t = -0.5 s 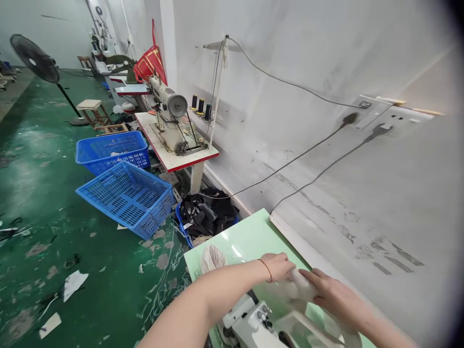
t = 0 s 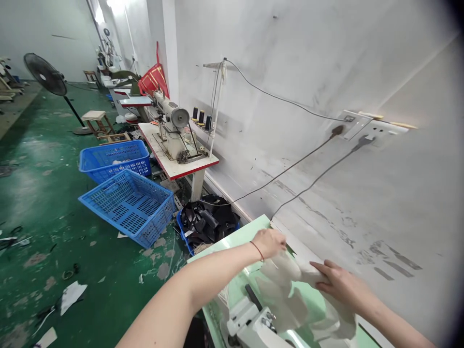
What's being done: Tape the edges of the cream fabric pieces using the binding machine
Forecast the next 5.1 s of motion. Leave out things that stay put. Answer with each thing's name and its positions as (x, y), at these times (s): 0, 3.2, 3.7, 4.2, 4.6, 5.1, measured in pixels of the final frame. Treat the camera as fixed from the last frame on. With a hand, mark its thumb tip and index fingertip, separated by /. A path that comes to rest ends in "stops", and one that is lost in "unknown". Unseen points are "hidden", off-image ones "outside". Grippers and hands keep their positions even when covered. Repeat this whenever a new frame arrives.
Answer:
chain of taped cream fabric pieces: (297, 290) (321, 306) (297, 279) (274, 255) (264, 246) (269, 244)

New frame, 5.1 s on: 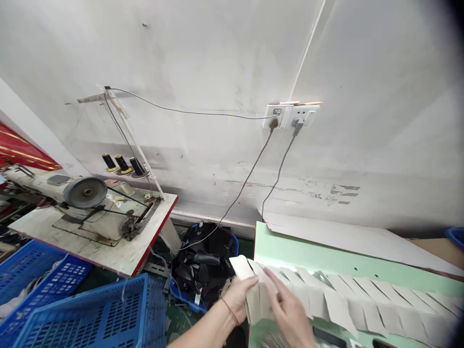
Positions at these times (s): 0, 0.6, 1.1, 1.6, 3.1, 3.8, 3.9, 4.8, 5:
chain of taped cream fabric pieces: (326, 298) (334, 301) (343, 306) (345, 303) (331, 306) (326, 305) (320, 301) (308, 299) (295, 299)
left hand: (261, 274)/(264, 271) (267, 268)/(272, 268) (281, 276)/(275, 268) (287, 282)/(279, 267) (278, 277)/(276, 266) (276, 279)/(277, 269) (279, 289)/(279, 272) (277, 270)/(276, 272) (283, 280)/(281, 270)
right hand: (262, 285)/(261, 268) (274, 276)/(267, 264) (288, 272)/(282, 262) (290, 267)/(281, 262) (277, 275)/(272, 258) (278, 277)/(271, 260) (280, 273)/(274, 263) (290, 273)/(282, 263) (283, 277)/(277, 261)

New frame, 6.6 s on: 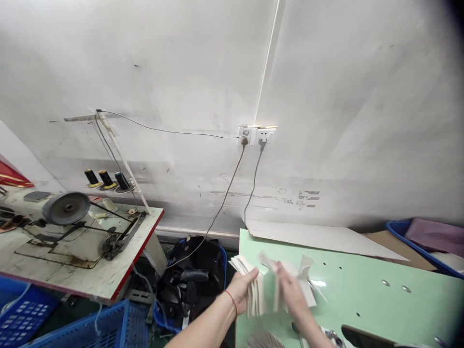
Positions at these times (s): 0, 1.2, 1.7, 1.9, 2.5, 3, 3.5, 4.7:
chain of taped cream fabric pieces: (265, 287) (259, 288) (259, 288) (261, 286) (269, 301) outside outside hidden
left hand: (260, 271)/(260, 270) (270, 288)/(268, 269) (267, 281)/(264, 269) (268, 281)/(266, 266) (275, 302)/(272, 283) outside unknown

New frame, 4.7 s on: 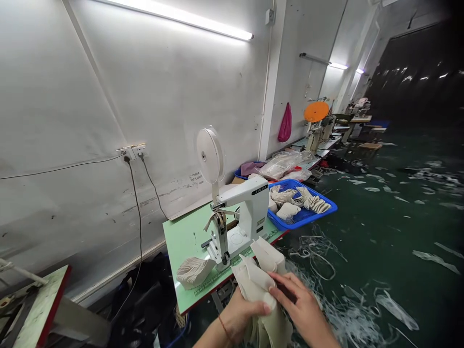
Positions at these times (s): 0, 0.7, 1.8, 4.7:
chain of taped cream fabric pieces: (262, 290) (271, 292) (267, 291) (317, 200)
left hand: (272, 311)/(270, 279) (273, 303)/(270, 276) (279, 307)/(277, 281) (324, 192)/(318, 191)
right hand: (270, 284)/(265, 271) (287, 285)/(278, 269) (290, 304)/(285, 274) (318, 204)/(320, 208)

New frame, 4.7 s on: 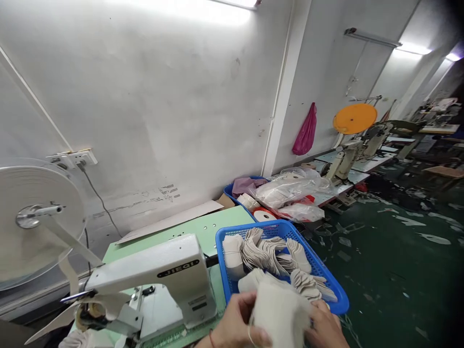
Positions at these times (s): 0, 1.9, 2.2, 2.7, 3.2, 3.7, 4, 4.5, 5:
fanned stack of cream fabric pieces: (83, 340) (87, 343) (84, 344) outside outside (99, 341) (88, 347) (93, 344) (92, 341)
left hand: (270, 345)/(277, 304) outside/(81, 339) outside/(89, 337) outside/(64, 336) outside outside/(103, 325) outside/(92, 331) outside/(87, 334) (90, 346)/(87, 336)

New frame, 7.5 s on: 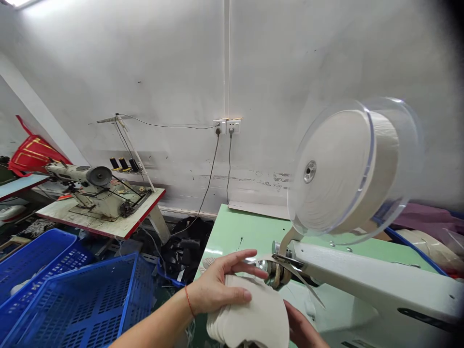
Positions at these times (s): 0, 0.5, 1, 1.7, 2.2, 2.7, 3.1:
fanned stack of cream fabric pieces: (248, 314) (251, 313) (247, 283) (241, 279) (246, 321) (241, 287) (242, 282)
left hand: (254, 303)/(255, 254) (254, 298)/(254, 252) (257, 265)/(237, 264) (259, 251)/(246, 257) (249, 319)/(248, 286) (257, 266)/(244, 271) (255, 255)/(250, 262)

